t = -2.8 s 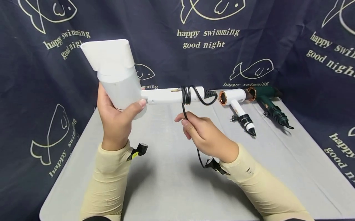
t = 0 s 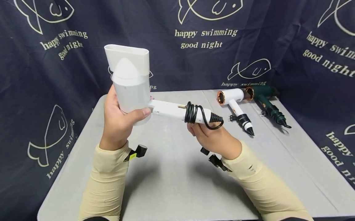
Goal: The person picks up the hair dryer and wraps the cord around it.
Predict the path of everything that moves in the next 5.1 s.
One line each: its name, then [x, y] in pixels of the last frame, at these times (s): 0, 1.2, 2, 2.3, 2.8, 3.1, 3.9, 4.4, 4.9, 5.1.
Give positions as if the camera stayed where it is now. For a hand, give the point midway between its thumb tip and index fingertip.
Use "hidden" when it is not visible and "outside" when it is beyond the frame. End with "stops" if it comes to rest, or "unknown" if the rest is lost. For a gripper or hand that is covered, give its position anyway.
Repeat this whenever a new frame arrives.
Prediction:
white hair dryer with flat nozzle and black cord: [140, 98] [137, 91] [151, 106] [148, 109] [146, 108] [144, 104] [143, 96] [146, 95] stops
left hand: [145, 94] [141, 87] [153, 106] [150, 109] [150, 107] [147, 102] [148, 90] [151, 92] stops
right hand: [192, 122] [188, 125] [192, 126] [193, 126] [193, 124] [187, 132] [177, 131] [181, 126] [187, 117] [192, 118]

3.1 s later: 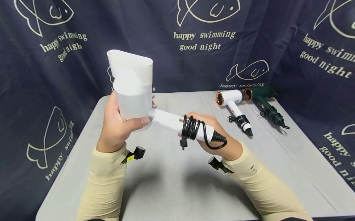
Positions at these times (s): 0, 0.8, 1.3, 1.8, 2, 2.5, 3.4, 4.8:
white hair dryer with flat nozzle and black cord: [143, 106] [142, 97] [146, 96] [147, 95] [148, 95] [154, 102] [140, 94] [158, 106]
left hand: [147, 103] [148, 92] [150, 93] [151, 93] [151, 93] [156, 100] [145, 91] [163, 105]
right hand: [186, 133] [176, 132] [180, 127] [186, 118] [191, 119] [197, 113] [184, 123] [187, 120]

